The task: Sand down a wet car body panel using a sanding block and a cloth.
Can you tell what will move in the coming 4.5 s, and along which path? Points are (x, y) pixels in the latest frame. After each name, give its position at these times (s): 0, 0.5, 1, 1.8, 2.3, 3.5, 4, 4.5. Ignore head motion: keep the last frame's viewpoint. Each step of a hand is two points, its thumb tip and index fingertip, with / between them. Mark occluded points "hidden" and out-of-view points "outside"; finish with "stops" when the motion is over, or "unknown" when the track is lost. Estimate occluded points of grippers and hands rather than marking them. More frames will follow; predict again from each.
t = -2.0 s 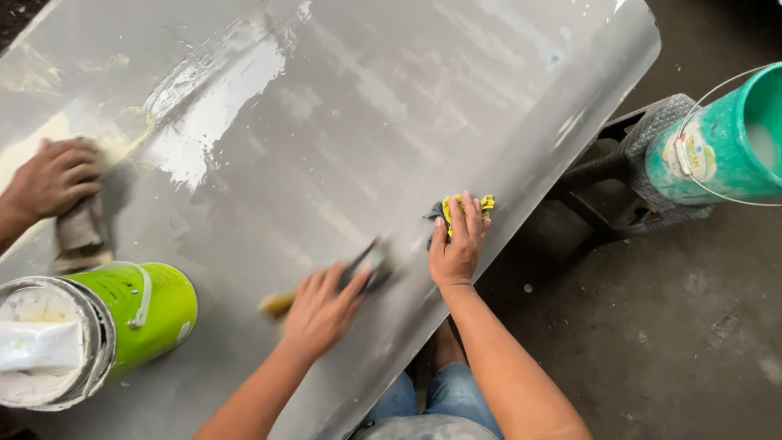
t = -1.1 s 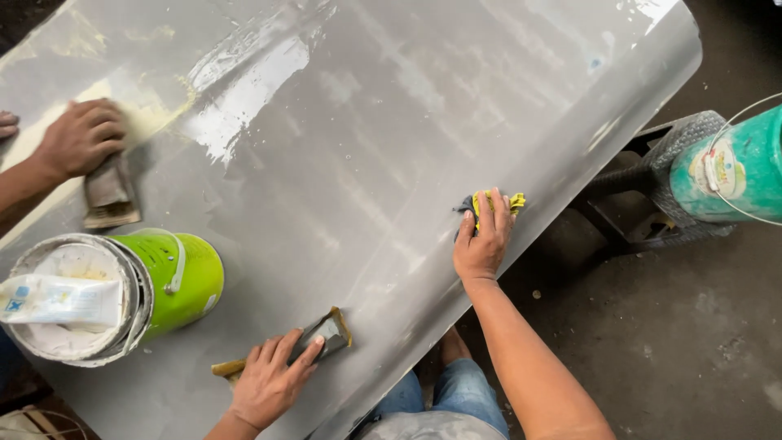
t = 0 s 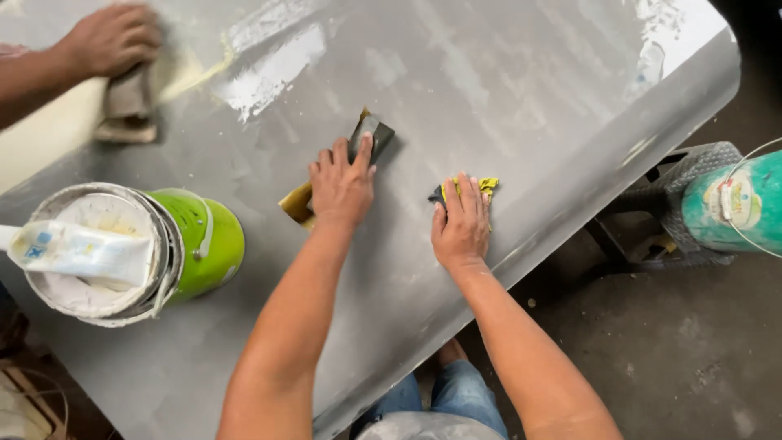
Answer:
sanding block wrapped in dark gray and yellow sandpaper: (338, 170) (336, 278) (344, 269) (337, 327) (372, 174) (330, 174) (335, 281) (319, 151)
left hand: (370, 170)/(366, 136) (365, 291)/(372, 258) (375, 279)/(380, 245) (364, 338)/(371, 303) (402, 178)/(405, 145) (360, 176)/(358, 141) (366, 282)/(369, 246) (349, 151)/(341, 113)

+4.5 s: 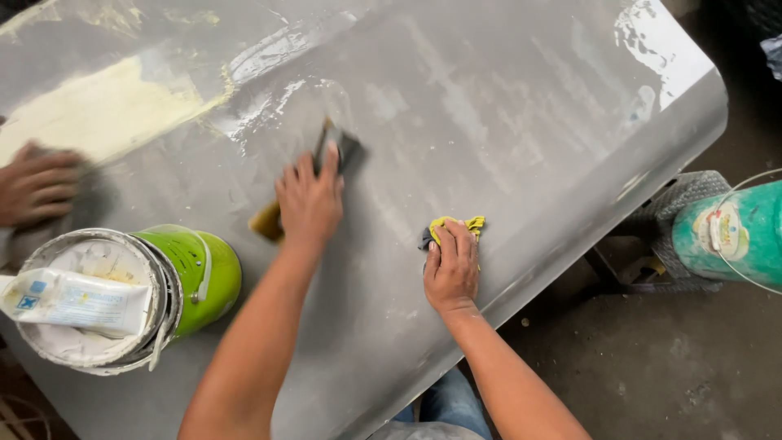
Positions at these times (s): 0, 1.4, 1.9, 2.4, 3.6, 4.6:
sanding block wrapped in dark gray and yellow sandpaper: (308, 183) (316, 270) (312, 153) (339, 170) (357, 261) (328, 174)
yellow and gray cloth: (451, 232) (454, 236) (454, 237) (454, 238) (480, 187) (475, 191)
left hand: (339, 183)/(332, 147) (346, 265)/(338, 231) (342, 145)/(327, 110) (369, 169)/(363, 134) (385, 267)/(388, 234) (358, 175)/(351, 140)
right hand: (432, 245)/(437, 228) (435, 250)/(440, 231) (434, 251)/(439, 232) (434, 254)/(437, 235) (462, 203)/(464, 185) (458, 208)/(461, 188)

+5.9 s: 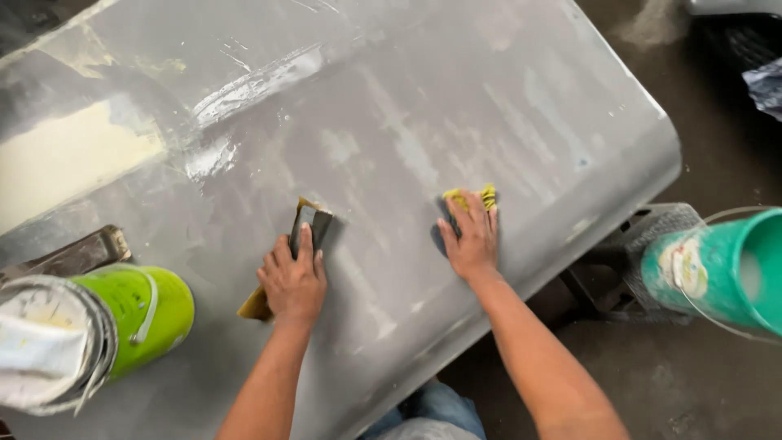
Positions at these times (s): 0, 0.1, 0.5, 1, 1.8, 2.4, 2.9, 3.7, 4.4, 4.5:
sanding block wrapped in dark gray and yellow sandpaper: (291, 260) (329, 272) (453, 327) (628, 377) (618, 298) (595, 247) (567, 264) (637, 256) (685, 274) (699, 274)
yellow and gray cloth: (467, 205) (484, 225) (493, 299) (710, 349) (694, 265) (611, 223) (605, 238) (676, 243) (669, 267) (681, 267)
left hand: (317, 257)/(303, 230) (355, 267)/(344, 237) (467, 309)/(448, 282) (661, 342)/(666, 336) (633, 271)/(631, 274) (606, 218)/(593, 217) (569, 224)/(561, 226) (647, 230)/(645, 227) (646, 247)/(638, 234) (630, 237)/(619, 230)
right hand: (434, 230)/(433, 209) (446, 245)/(468, 209) (494, 303)/(488, 286) (704, 358)/(719, 343) (699, 268)/(708, 255) (604, 224)/(607, 214) (598, 227)/(596, 226) (694, 242)/(694, 236) (687, 268)/(673, 261) (700, 272)/(685, 261)

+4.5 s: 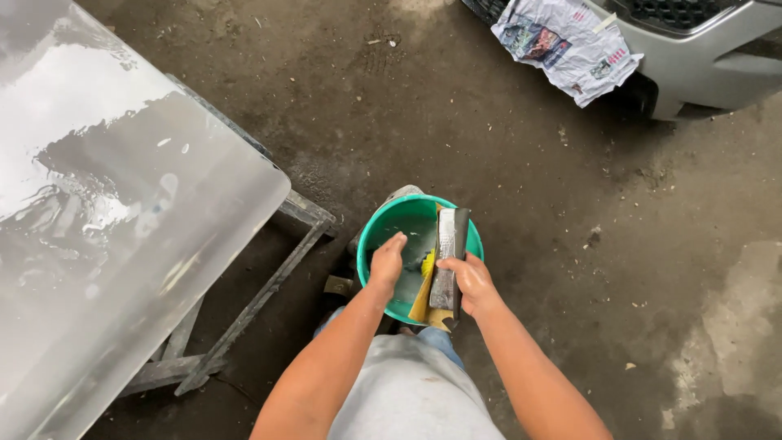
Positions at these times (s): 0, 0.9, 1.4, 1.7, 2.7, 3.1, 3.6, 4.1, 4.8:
sanding block wrapped in dark gray and yellow sandpaper: (447, 266) (429, 254) (345, 239) (318, 254) (260, 263) (176, 261) (266, 179) (278, 180) (268, 179)
yellow and gray cloth: (429, 263) (408, 233) (220, 160) (306, 141) (185, 219) (124, 151) (120, 158) (156, 155) (157, 157)
left hand: (401, 239)/(404, 232) (405, 206)/(407, 212) (238, 183)/(231, 153) (314, 171)/(329, 149) (175, 246)/(191, 225) (148, 174)/(144, 147) (142, 183)/(139, 155) (173, 180)/(173, 154) (176, 182)/(175, 156)
right hand: (441, 265)/(438, 254) (431, 229)/(428, 225) (356, 218)/(375, 214) (328, 235)/(345, 225) (269, 252)/(297, 242) (177, 253)/(206, 239) (262, 170)/(288, 159) (276, 169)/(298, 157) (266, 168)/(293, 158)

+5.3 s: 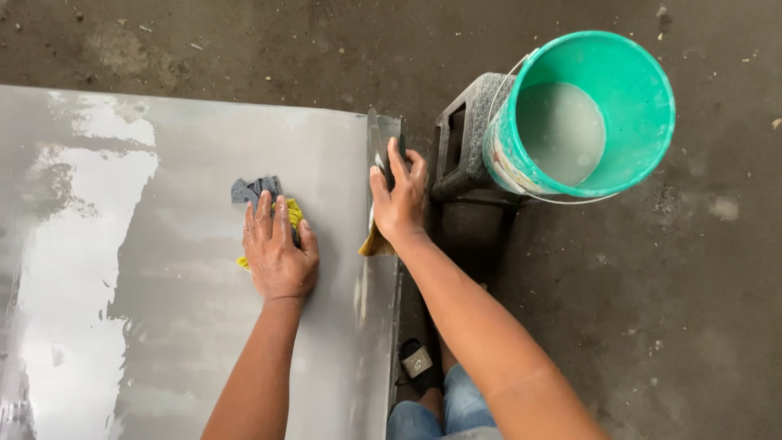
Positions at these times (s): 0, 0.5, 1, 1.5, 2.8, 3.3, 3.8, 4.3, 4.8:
sanding block wrapped in dark gray and yellow sandpaper: (382, 183) (389, 177) (390, 173) (383, 218) (383, 185) (388, 180) (379, 224) (386, 225) (403, 213)
yellow and gray cloth: (268, 210) (270, 204) (264, 207) (304, 185) stops
left hand: (303, 223)/(282, 196) (304, 222)/(282, 196) (300, 223)/(279, 197) (334, 216)/(325, 183) (332, 221)/(311, 176) stops
right hand: (376, 174)/(394, 142) (380, 173)/(400, 141) (381, 167)/(399, 134) (374, 202)/(391, 169) (373, 174)/(391, 144) (377, 168)/(395, 138) (370, 208)/(384, 175) (378, 214)/(394, 182) (393, 205)/(404, 174)

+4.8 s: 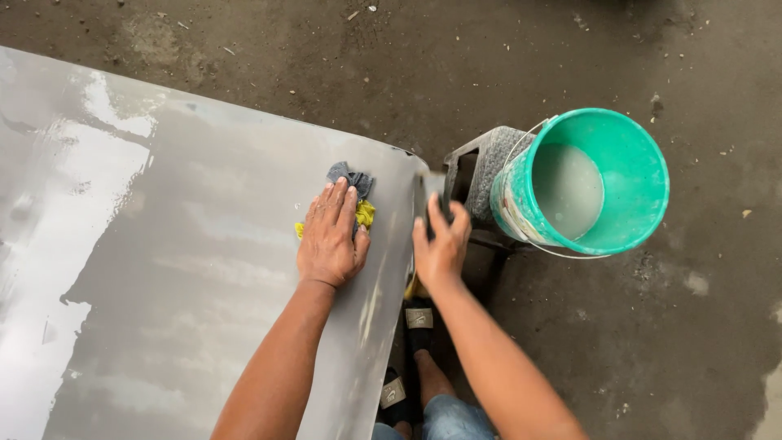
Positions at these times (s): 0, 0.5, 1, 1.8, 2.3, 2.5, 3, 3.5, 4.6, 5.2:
sanding block wrapped in dark gray and yellow sandpaper: (426, 232) (424, 267) (422, 284) (435, 201) (430, 215) (430, 227) (437, 203) (432, 206) (476, 343) (473, 310)
yellow and gray cloth: (346, 196) (345, 195) (344, 195) (343, 196) (344, 197) (342, 196) (344, 197) (344, 201) (392, 239) (376, 325)
left hand: (361, 229)/(352, 187) (361, 229)/(351, 188) (359, 230)/(349, 187) (359, 229)/(349, 187) (359, 230)/(350, 189) (359, 230)/(348, 188) (359, 229)/(350, 187) (368, 231)/(352, 191) (402, 256)/(407, 225) (383, 357)/(393, 321)
right hand: (418, 224)/(433, 196) (415, 260)/(427, 230) (414, 281)/(424, 250) (426, 198)/(438, 167) (421, 205)/(433, 175) (420, 219)/(434, 189) (426, 199)/(439, 167) (423, 204)/(436, 174) (470, 328)/(483, 300) (469, 299)/(481, 274)

